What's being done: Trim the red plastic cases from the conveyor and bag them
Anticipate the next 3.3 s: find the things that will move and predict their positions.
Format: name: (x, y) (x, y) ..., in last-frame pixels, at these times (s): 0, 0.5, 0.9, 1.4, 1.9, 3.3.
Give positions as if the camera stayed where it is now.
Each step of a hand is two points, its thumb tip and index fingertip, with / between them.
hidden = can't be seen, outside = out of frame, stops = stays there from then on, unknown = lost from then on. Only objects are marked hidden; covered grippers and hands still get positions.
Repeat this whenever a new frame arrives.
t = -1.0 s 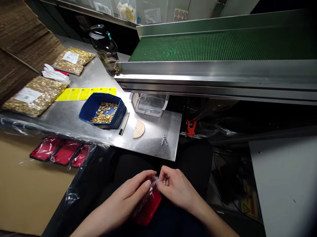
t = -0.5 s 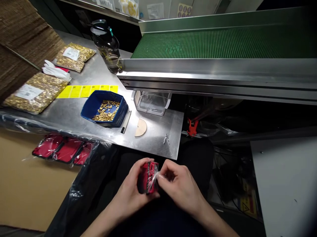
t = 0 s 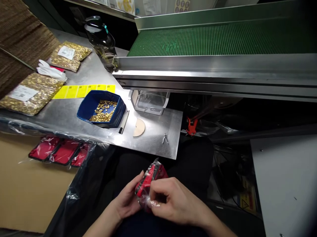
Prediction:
red plastic case in clear bag: (151, 182) (165, 185) (155, 180) (156, 167) (155, 168) (136, 195)
left hand: (145, 170)/(152, 181) (135, 169)/(135, 164) (147, 160)/(158, 171) (152, 189)/(153, 154) (153, 184)/(149, 157) (145, 192)/(143, 196)
right hand: (154, 208)/(158, 207) (154, 171)/(160, 171) (156, 182)/(153, 184) (155, 176)/(155, 179) (158, 179)/(152, 180) (144, 193)/(146, 191)

